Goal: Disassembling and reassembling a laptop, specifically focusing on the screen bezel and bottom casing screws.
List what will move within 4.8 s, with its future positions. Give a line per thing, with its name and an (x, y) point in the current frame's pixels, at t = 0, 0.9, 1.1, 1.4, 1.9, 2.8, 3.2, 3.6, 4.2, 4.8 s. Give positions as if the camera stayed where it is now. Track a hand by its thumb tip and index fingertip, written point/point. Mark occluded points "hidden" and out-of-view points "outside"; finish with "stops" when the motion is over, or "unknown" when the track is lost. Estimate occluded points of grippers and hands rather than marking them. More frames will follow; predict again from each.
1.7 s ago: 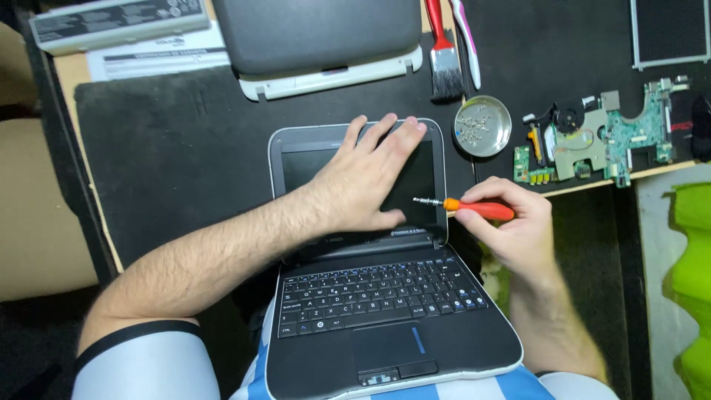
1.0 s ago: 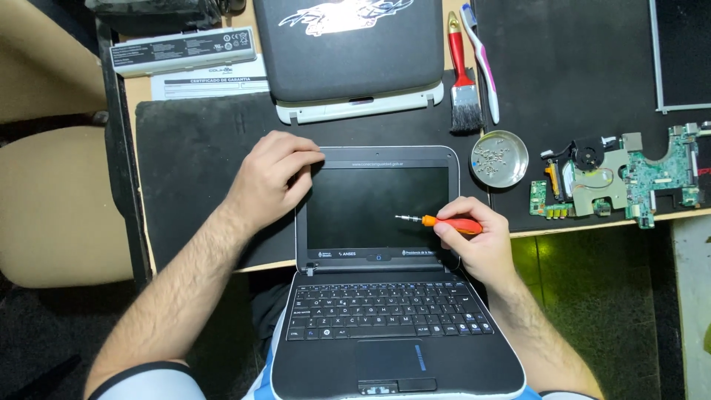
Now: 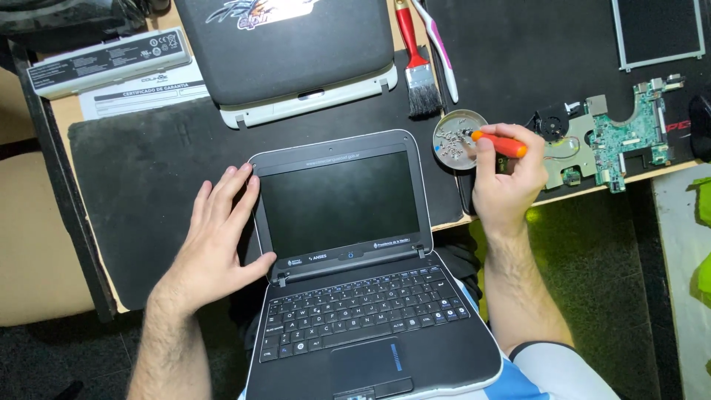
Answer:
orange and red screwdriver: (492, 142) (489, 144) (496, 141) (509, 135) (440, 150) (294, 245) (283, 278) (293, 277) (279, 284) (278, 284)
tiny metal screw: hidden hidden hidden hidden (397, 177) (275, 281) hidden hidden hidden hidden
left hand: (274, 258)/(263, 181) (279, 272)/(256, 184) (279, 272)/(256, 185) (280, 272)/(257, 184) (284, 270)/(252, 185) (288, 278)/(258, 197) (284, 272)/(256, 196) (282, 272)/(256, 196) (285, 273)/(259, 196) (288, 275)/(257, 198)
right hand: (481, 133)/(497, 129) (482, 136)/(490, 131) (490, 134)/(500, 128) (502, 126)/(512, 122) (445, 144)/(456, 118) (292, 255)/(293, 238) (290, 288)/(284, 280) (293, 281)/(323, 270) (299, 270)/(310, 286) (296, 278)/(307, 283)

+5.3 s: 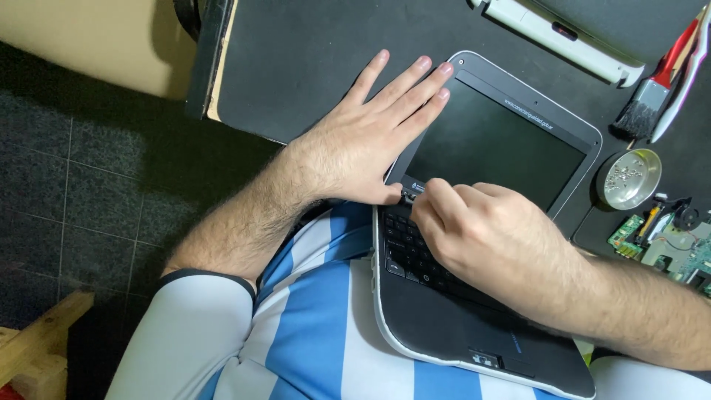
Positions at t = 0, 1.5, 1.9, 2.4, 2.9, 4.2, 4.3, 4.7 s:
black and white netbook: (481, 230) (479, 229) (480, 229) (480, 229) (480, 229) (490, 203) (495, 183) (510, 157)
orange and red screwdriver: (409, 198) (418, 195) (413, 198) (430, 199) (604, 74) outside stops
left hand: (399, 191)/(447, 92) (396, 183)/(447, 93) (397, 191)/(446, 92) (396, 184)/(446, 90) (425, 126)/(451, 59) (395, 207)/(389, 196) (399, 201)/(383, 184) (416, 146)/(406, 121)
right hand: (444, 205)/(442, 212) (445, 201)/(449, 222) (434, 205)/(440, 220) (444, 192)/(452, 211) (569, 82)/(580, 77) (554, 274)/(564, 260) (557, 255)/(583, 239) (556, 214)/(603, 186)

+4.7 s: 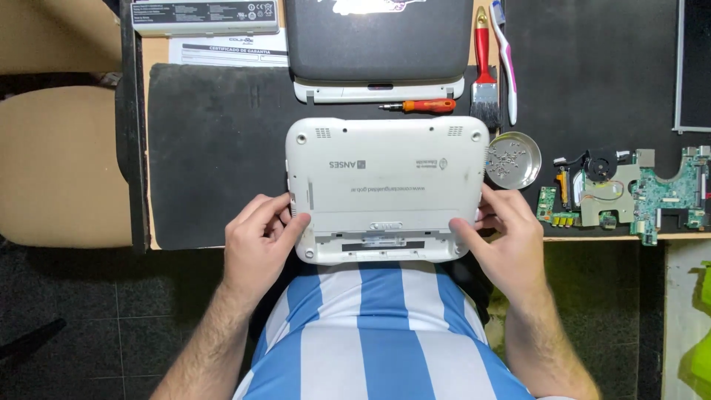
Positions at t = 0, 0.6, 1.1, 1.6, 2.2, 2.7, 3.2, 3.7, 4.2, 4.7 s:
black and white netbook: (386, 190) (373, 198) (357, 201) (340, 166) (360, 163) (328, 191) (337, 194) (371, 191) (386, 184) (388, 175)
orange and red screwdriver: (420, 106) (420, 106) (420, 106) (420, 106) (420, 106) (409, 98) (427, 89) (446, 166) (450, 155) (493, 149)
left hand: (304, 213)/(291, 198) (321, 229)/(284, 185) (288, 231)/(264, 179) (269, 143)/(218, 111) (275, 161)/(258, 135) (264, 162)/(237, 122) (290, 179)/(250, 116) (309, 171)/(288, 119) (323, 160)/(317, 114) (355, 149)/(351, 111)
right hand: (456, 219)/(482, 180) (449, 221)/(459, 198) (376, 179)/(381, 131) (385, 148)/(377, 112) (450, 202)/(442, 160) (433, 117)/(424, 89) (443, 111)/(441, 92) (465, 184)/(450, 172) (466, 177)/(455, 162) (474, 176)/(484, 172)

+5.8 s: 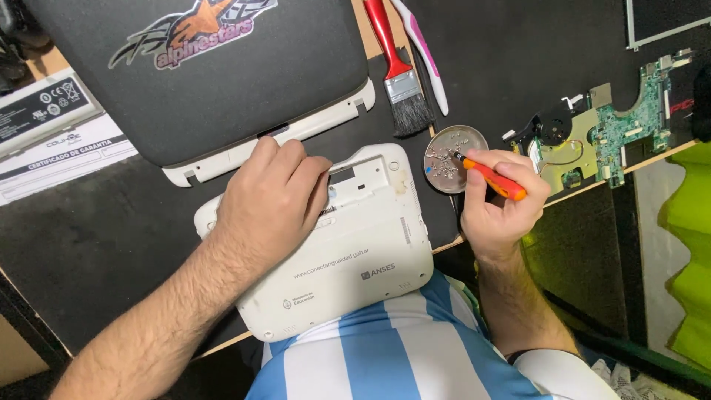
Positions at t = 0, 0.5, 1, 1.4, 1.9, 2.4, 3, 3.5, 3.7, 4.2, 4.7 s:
black and white netbook: (322, 242) (317, 245) (308, 250) (309, 248) (308, 248) (307, 249) (307, 249) (307, 249) (309, 249) (308, 249) (315, 247)
orange and red screwdriver: (489, 176) (499, 172) (399, 178) (375, 177) (373, 176) (373, 178) (373, 178) (368, 180) (367, 180) (349, 177) (331, 176)
tiny metal screw: hidden hidden (343, 180) (328, 175) (330, 173) (329, 175) (331, 174) (331, 173) (331, 173) hidden hidden
left hand: (320, 167)/(318, 168) (318, 170)/(316, 172) (338, 197)/(314, 216) (347, 211)/(337, 193) (348, 213)/(335, 189) (346, 213)/(334, 183) (346, 212)/(331, 180) (344, 212)/(332, 176) (343, 212)/(332, 175) (345, 211)/(333, 175) (348, 207)/(338, 169)
right hand: (469, 164)/(494, 167) (485, 167)/(517, 165) (398, 174)/(431, 156) (377, 173)/(403, 157) (373, 174)/(395, 163) (374, 175)/(396, 164) (371, 174)/(391, 167) (365, 178)/(383, 175) (367, 179)/(383, 175) (356, 170)/(346, 154) (336, 173)/(364, 177)

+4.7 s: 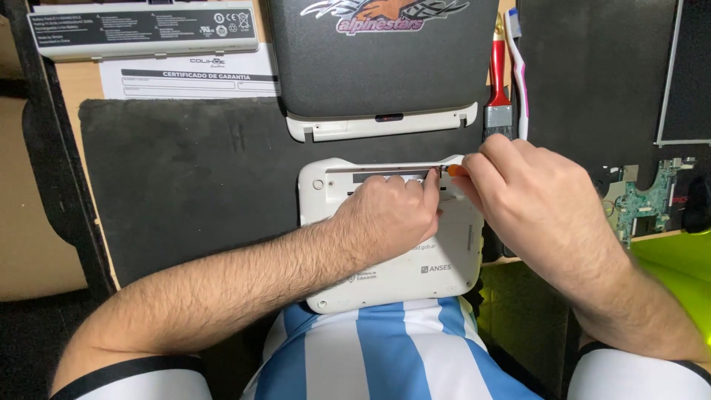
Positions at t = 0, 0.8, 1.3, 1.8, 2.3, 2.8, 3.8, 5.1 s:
black and white netbook: (390, 234) (392, 235) (391, 237) (390, 237) (388, 235) (410, 234) (418, 231) (400, 229)
orange and red screwdriver: (457, 170) (453, 173) (450, 176) (445, 176) (477, 173) (581, 242) (565, 238) (424, 179)
left hand: (432, 206)/(435, 170) (435, 213)/(433, 170) (438, 210)/(432, 173) (439, 213)/(430, 174) (437, 215)/(432, 172) (453, 215)/(445, 176) (452, 220)/(445, 199) (388, 231)/(374, 187)
right hand: (456, 170)/(485, 179) (454, 173)/(479, 179) (501, 186)/(478, 189) (493, 186)/(473, 188) (485, 184)/(502, 175) (590, 241)/(580, 234) (560, 220)/(566, 231) (406, 180)/(432, 170)

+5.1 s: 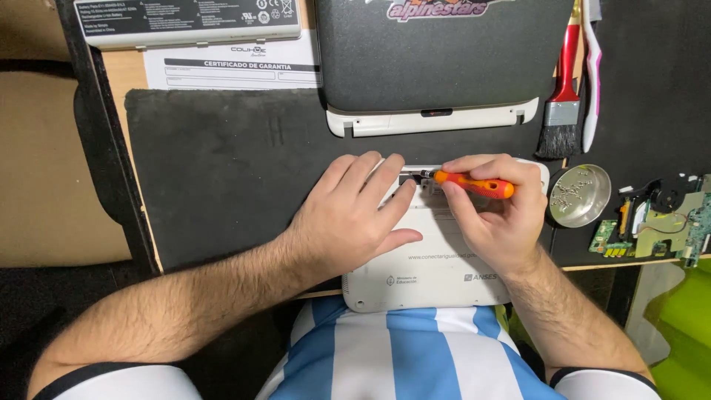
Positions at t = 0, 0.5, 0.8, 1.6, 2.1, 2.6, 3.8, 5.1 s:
orange and red screwdriver: (467, 182) (463, 187) (463, 188) (472, 192) (473, 191) (461, 191) (441, 190) (437, 190)
left hand: (421, 234)/(411, 187) (425, 235)/(411, 182) (424, 233)/(408, 182) (423, 234)/(408, 180) (427, 254)/(404, 183) (429, 250)/(405, 182) (428, 247)/(406, 185) (425, 242)/(397, 196)
right hand: (445, 181)/(477, 174) (440, 186)/(469, 180) (439, 189)/(469, 180) (451, 189)/(481, 186) (451, 188)/(483, 184) (436, 190)/(465, 179) (438, 188)/(450, 192) (427, 187)/(446, 192)

